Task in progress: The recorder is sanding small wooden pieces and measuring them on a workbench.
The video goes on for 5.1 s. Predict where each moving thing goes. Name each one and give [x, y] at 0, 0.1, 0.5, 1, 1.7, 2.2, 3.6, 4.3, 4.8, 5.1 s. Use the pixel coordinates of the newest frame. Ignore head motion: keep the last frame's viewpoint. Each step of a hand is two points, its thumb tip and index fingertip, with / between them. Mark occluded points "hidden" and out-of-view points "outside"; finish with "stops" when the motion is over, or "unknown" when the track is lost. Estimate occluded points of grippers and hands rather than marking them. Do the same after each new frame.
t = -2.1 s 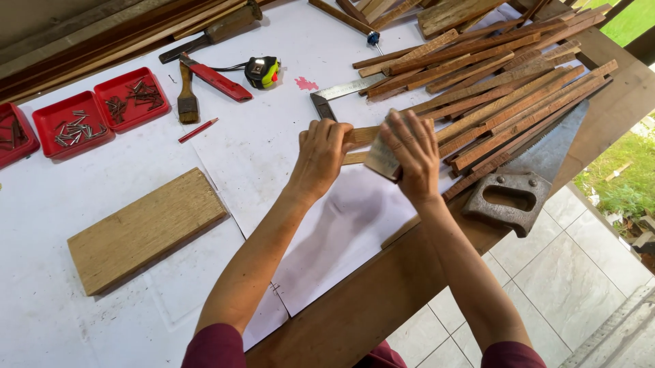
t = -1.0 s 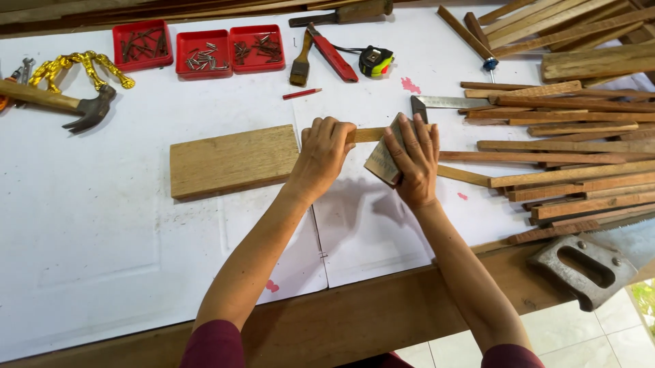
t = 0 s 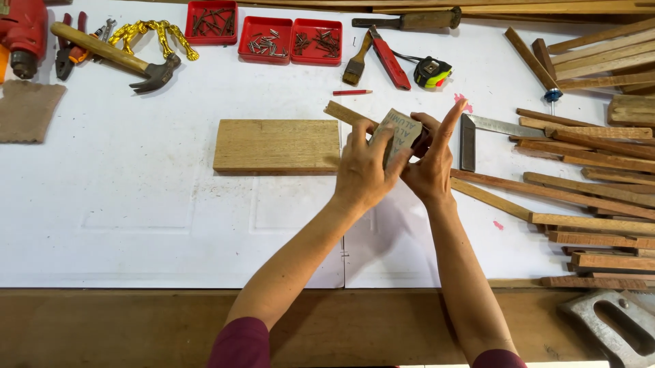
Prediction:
folded sandpaper: [402, 138] [400, 139] [374, 129] [330, 127] [284, 135] [258, 145] [74, 186] [12, 213] outside outside
short wooden strip: [374, 127] [369, 127] [371, 124] [362, 133] [309, 140] [278, 147] [107, 184] [43, 203] outside outside
left hand: [408, 154]/[389, 127] [412, 163]/[388, 125] [377, 155]/[375, 126] [338, 148]/[332, 127] [300, 156]/[288, 136] [275, 165]/[262, 144] [104, 202]/[75, 185] [51, 223]/[10, 211] [21, 238]/outside outside
right hand: [398, 145]/[465, 107] [400, 142]/[459, 109] [395, 143]/[448, 104] [378, 150]/[425, 104] [327, 154]/[348, 113] [298, 157]/[314, 125] [134, 188]/[128, 176] [69, 207]/[60, 192] [17, 222]/[4, 208] outside

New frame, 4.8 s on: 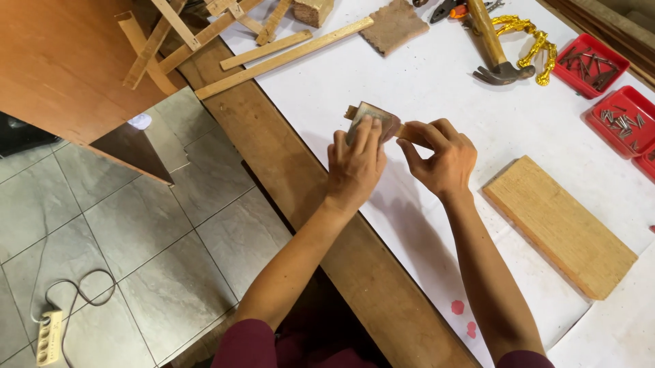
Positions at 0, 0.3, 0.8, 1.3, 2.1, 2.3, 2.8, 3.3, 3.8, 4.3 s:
folded sandpaper: [374, 123] [353, 119] [314, 116] [361, 115] [385, 128] [358, 122] [378, 124] [431, 147] [454, 148] [509, 199]
short wooden strip: [395, 130] [371, 122] [353, 124] [398, 128] [408, 139] [395, 135] [409, 138] [443, 153] [492, 177] [528, 196]
left hand: [382, 148]/[377, 123] [364, 144]/[358, 120] [329, 134]/[317, 113] [370, 140]/[363, 115] [394, 146]/[390, 129] [371, 136]/[363, 121] [389, 144]/[384, 126] [438, 171]/[436, 151] [458, 169]/[459, 153] [516, 199]/[525, 167]
right hand: [402, 140]/[409, 127] [377, 134]/[384, 119] [363, 134]/[368, 123] [408, 142]/[416, 130] [410, 149]/[420, 137] [404, 149]/[411, 138] [413, 150]/[421, 138] [448, 163]/[472, 148] [493, 192]/[544, 176] [535, 208]/[542, 193]

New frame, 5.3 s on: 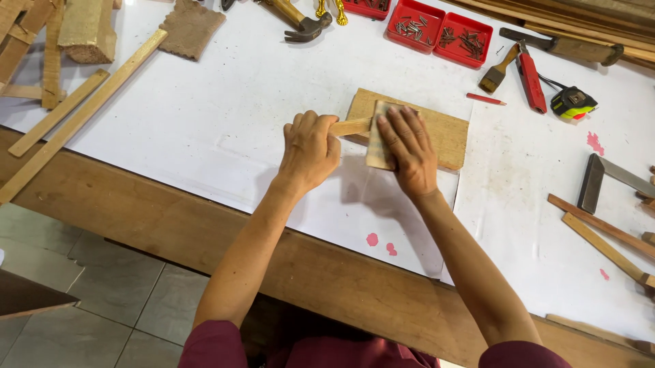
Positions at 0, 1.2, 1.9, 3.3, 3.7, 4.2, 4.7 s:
folded sandpaper: [389, 136] [434, 144] [512, 169] outside outside outside outside
short wooden strip: [353, 126] [442, 123] [530, 154] outside outside outside outside
left hand: [330, 137]/[335, 123] [403, 129]/[400, 133] [488, 151]/[494, 144] outside outside outside outside
right hand: [384, 140]/[381, 117] [434, 149]/[434, 123] [512, 177]/[520, 148] outside outside outside outside

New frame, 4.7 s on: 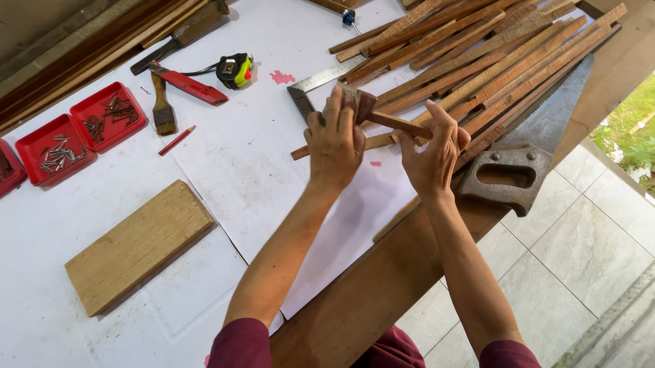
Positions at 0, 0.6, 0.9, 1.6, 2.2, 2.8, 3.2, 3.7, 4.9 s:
folded sandpaper: [349, 105] [306, 115] [281, 118] [202, 155] [133, 211] [98, 263] [62, 308] [18, 364] outside
short wooden strip: [387, 121] [344, 128] [311, 128] [250, 147] [182, 192] [121, 248] [90, 285] [62, 333] outside
left hand: [353, 130]/[350, 105] [319, 133]/[306, 118] [294, 137]/[281, 125] [224, 167]/[209, 158] [162, 220]/[139, 212] [135, 269]/[101, 262] [101, 303]/[63, 306] [66, 353]/[14, 365] outside
right hand: [399, 132]/[432, 103] [355, 139]/[362, 124] [328, 140]/[332, 120] [267, 155]/[269, 139] [210, 193]/[208, 176] [145, 245]/[138, 230] [118, 279]/[108, 262] [81, 322]/[89, 307] outside

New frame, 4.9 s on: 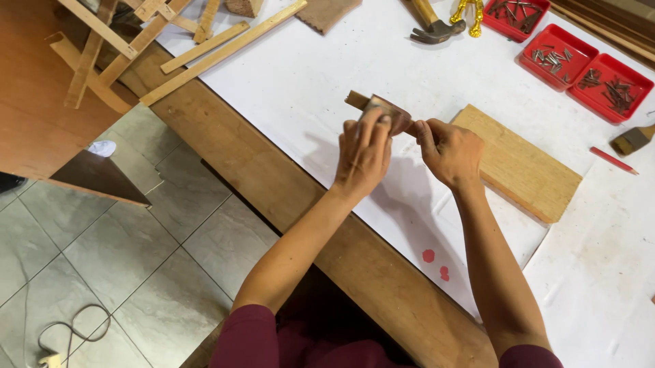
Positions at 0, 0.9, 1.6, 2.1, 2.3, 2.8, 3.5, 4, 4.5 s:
folded sandpaper: [385, 117] [296, 105] [228, 69] [219, 70] [219, 73] [267, 62] [377, 26] [373, 31] [342, 28]
short wooden strip: [395, 120] [317, 112] [240, 65] [225, 74] [225, 78] [224, 69] stops
left hand: [389, 143]/[389, 125] [290, 122]/[270, 75] [224, 83]/[186, 39] [220, 84]/[178, 45] [221, 88]/[174, 45] [260, 77]/[247, 46] [374, 41]/[377, 7] [372, 42]/[376, 15] [347, 28]/outside
right hand: [418, 121]/[420, 137] [318, 120]/[317, 104] [246, 67]/[227, 55] [241, 65]/[218, 52] [242, 69]/[220, 55] [268, 75]/[249, 25] [382, 39]/[382, 4] [379, 33]/[381, 13] [352, 28]/[345, 6]

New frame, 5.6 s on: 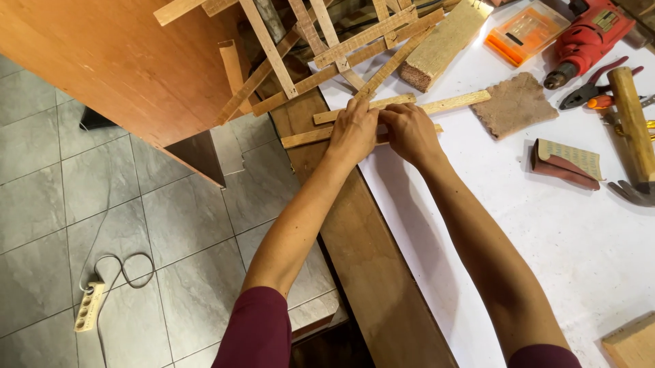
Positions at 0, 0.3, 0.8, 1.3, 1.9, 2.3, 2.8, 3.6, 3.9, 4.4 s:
long wooden strip: [387, 119] [387, 120] [409, 121] [507, 155] outside outside outside outside outside outside
left hand: [371, 122]/[373, 113] [368, 129]/[372, 116] [390, 124]/[393, 121] [475, 149]/[485, 147] outside outside outside outside outside outside
right hand: [382, 129]/[378, 117] [379, 133]/[378, 117] [410, 125]/[402, 120] [506, 160]/[498, 151] outside outside outside outside outside outside

